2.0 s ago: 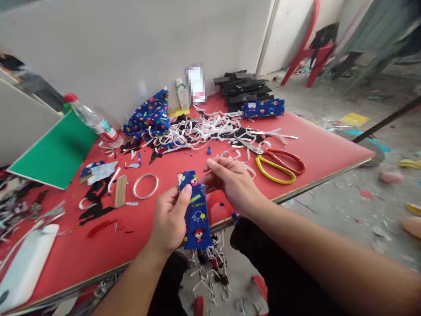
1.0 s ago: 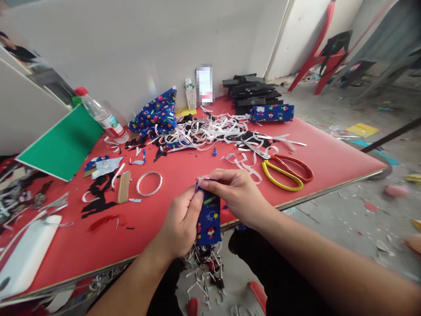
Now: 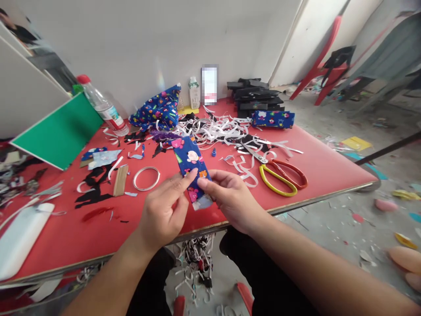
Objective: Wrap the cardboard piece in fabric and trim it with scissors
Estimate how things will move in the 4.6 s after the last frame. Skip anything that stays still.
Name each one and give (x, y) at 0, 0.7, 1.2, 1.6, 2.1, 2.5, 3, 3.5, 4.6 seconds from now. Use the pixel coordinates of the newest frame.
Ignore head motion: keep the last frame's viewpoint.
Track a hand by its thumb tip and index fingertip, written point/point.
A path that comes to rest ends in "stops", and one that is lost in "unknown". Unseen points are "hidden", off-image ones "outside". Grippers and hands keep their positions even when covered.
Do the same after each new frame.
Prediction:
blue patterned fabric-wrapped card with purple tassel: (192, 169) (192, 186) (198, 224) (205, 229) (193, 218) (193, 188) (184, 175) (174, 169) (148, 171)
scissors with red and yellow handles: (272, 170) (272, 170) (272, 170) (272, 170) (272, 170) (272, 170) (272, 172) (281, 152) (200, 200)
left hand: (186, 193)/(201, 174) (194, 179)/(197, 171) (205, 194)/(210, 204) (224, 212)/(219, 215) (188, 177)/(197, 181) (199, 182)/(203, 179) (196, 180)/(191, 180) (185, 170)/(179, 169) (164, 161)/(161, 164)
right hand: (198, 177)/(196, 184) (192, 195)/(190, 186) (196, 187)/(190, 175) (194, 185)/(196, 196) (183, 202)/(193, 192) (193, 177)/(200, 194) (274, 179)/(281, 173) (260, 163)/(273, 163) (180, 212)/(193, 214)

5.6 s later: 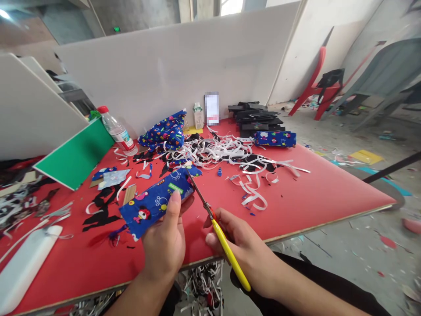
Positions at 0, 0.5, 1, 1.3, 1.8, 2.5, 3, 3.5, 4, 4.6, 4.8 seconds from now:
blue patterned fabric-wrapped card with purple tassel: (158, 201) (159, 206) (169, 206) (195, 202) (207, 201) (164, 197) (181, 211) (214, 237) (193, 229) (188, 232) (188, 233)
scissors with red and yellow handles: (216, 225) (215, 220) (244, 190) (264, 196) (258, 198) (221, 226) (259, 207) (258, 214) (228, 217) (229, 221) (229, 222)
left hand: (177, 189)/(175, 190) (178, 191)/(179, 190) (196, 196)/(185, 191) (213, 205)/(206, 199) (210, 200)/(214, 202) (181, 191)/(176, 191) (197, 208)/(195, 202) (201, 207)/(200, 204) (188, 202)/(188, 200) (187, 205)/(189, 200) (189, 205)/(192, 202)
right hand: (198, 237)/(210, 236) (198, 229)/(218, 234) (216, 200)/(234, 203) (222, 209)/(232, 197) (223, 208)/(233, 197) (201, 237)/(221, 230) (215, 215)/(229, 209) (222, 220)/(233, 211) (227, 227)/(230, 211) (229, 229)/(232, 214) (228, 229)/(233, 215)

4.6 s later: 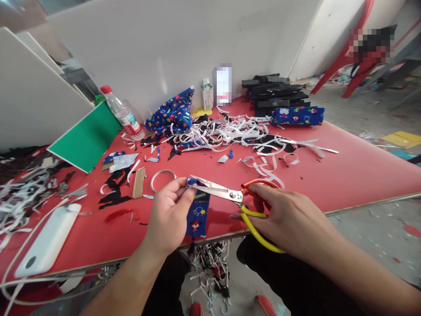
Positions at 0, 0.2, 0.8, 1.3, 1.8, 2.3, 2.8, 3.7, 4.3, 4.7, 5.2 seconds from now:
blue patterned fabric-wrapped card with purple tassel: (198, 211) (198, 211) (200, 217) (201, 220) (206, 215) (227, 214) (226, 206) (222, 204) (212, 206) (205, 200) (212, 205)
scissors with red and yellow handles: (241, 201) (242, 202) (240, 204) (241, 204) (246, 205) (252, 206) (264, 184) (281, 179) (269, 184) (243, 215) (243, 224)
left hand: (197, 185)/(199, 180) (199, 185)/(202, 182) (201, 189)/(202, 186) (206, 191)/(208, 192) (205, 178)/(205, 193) (208, 179)/(202, 212) (210, 178)/(207, 203) (204, 199)/(224, 187) (222, 190)/(211, 181) (197, 177)/(196, 175) (202, 184)/(195, 180)

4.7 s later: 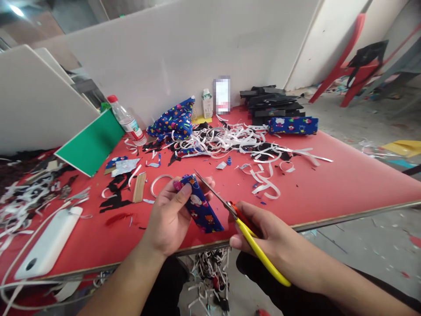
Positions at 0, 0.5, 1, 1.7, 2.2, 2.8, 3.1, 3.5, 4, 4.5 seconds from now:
blue patterned fabric-wrapped card with purple tassel: (201, 205) (207, 210) (209, 209) (191, 186) (183, 167) (207, 185) (223, 204) (219, 199) (257, 199) (256, 187)
scissors with red and yellow handles: (238, 220) (238, 229) (239, 230) (250, 206) (237, 210) (249, 190) (252, 188) stops
left hand: (194, 183)/(194, 181) (199, 189)/(193, 185) (197, 187)/(194, 185) (194, 199)/(186, 184) (177, 181)/(171, 172) (198, 183)/(198, 191) (210, 191)/(209, 203) (219, 193)/(211, 202) (211, 197)/(204, 196) (202, 177)/(202, 171)
right hand: (220, 241)/(231, 230) (218, 246)/(231, 243) (216, 246)/(235, 246) (229, 219)/(253, 218) (228, 224)/(235, 209) (251, 185)/(249, 174) (221, 193)/(230, 197) (219, 202)/(230, 197) (265, 178)/(270, 195) (273, 186)/(269, 182)

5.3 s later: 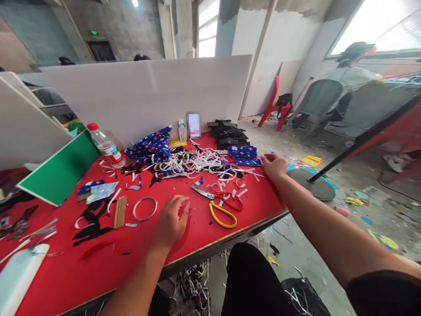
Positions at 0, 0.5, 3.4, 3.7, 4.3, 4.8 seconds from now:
thin white tape roll: (145, 208) (145, 208) (145, 208) (145, 208) (145, 208) (164, 195)
brown cardboard piece: hidden hidden (187, 220) (180, 227) (166, 240) (154, 252)
left hand: (187, 204)/(191, 201) (161, 184)/(158, 182) (191, 215)/(184, 200) (208, 221)/(183, 198) (195, 225)/(192, 205) (178, 246)/(192, 223)

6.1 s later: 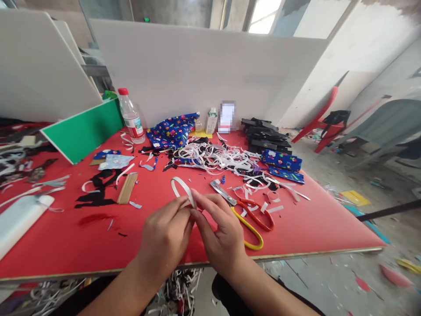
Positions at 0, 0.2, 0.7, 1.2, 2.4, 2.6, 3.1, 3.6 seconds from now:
thin white tape roll: (183, 192) (182, 191) (186, 194) (180, 194) (213, 202) (208, 222) (209, 227) (208, 227)
brown cardboard piece: (185, 205) (182, 204) (191, 205) (179, 201) (177, 199) (188, 211) (190, 216) (188, 215)
left hand: (190, 210)/(194, 209) (190, 209)/(196, 208) (189, 211)/(197, 205) (188, 209)/(203, 203) (172, 193)/(164, 186) (185, 202)/(191, 195) (185, 206)/(197, 197) (190, 204)/(195, 204)
right hand: (196, 210)/(189, 191) (198, 208)/(189, 202) (201, 202)/(195, 198) (204, 235)/(197, 190) (210, 206)/(208, 187) (196, 211)/(200, 181) (196, 205)/(204, 174) (194, 207)/(200, 178)

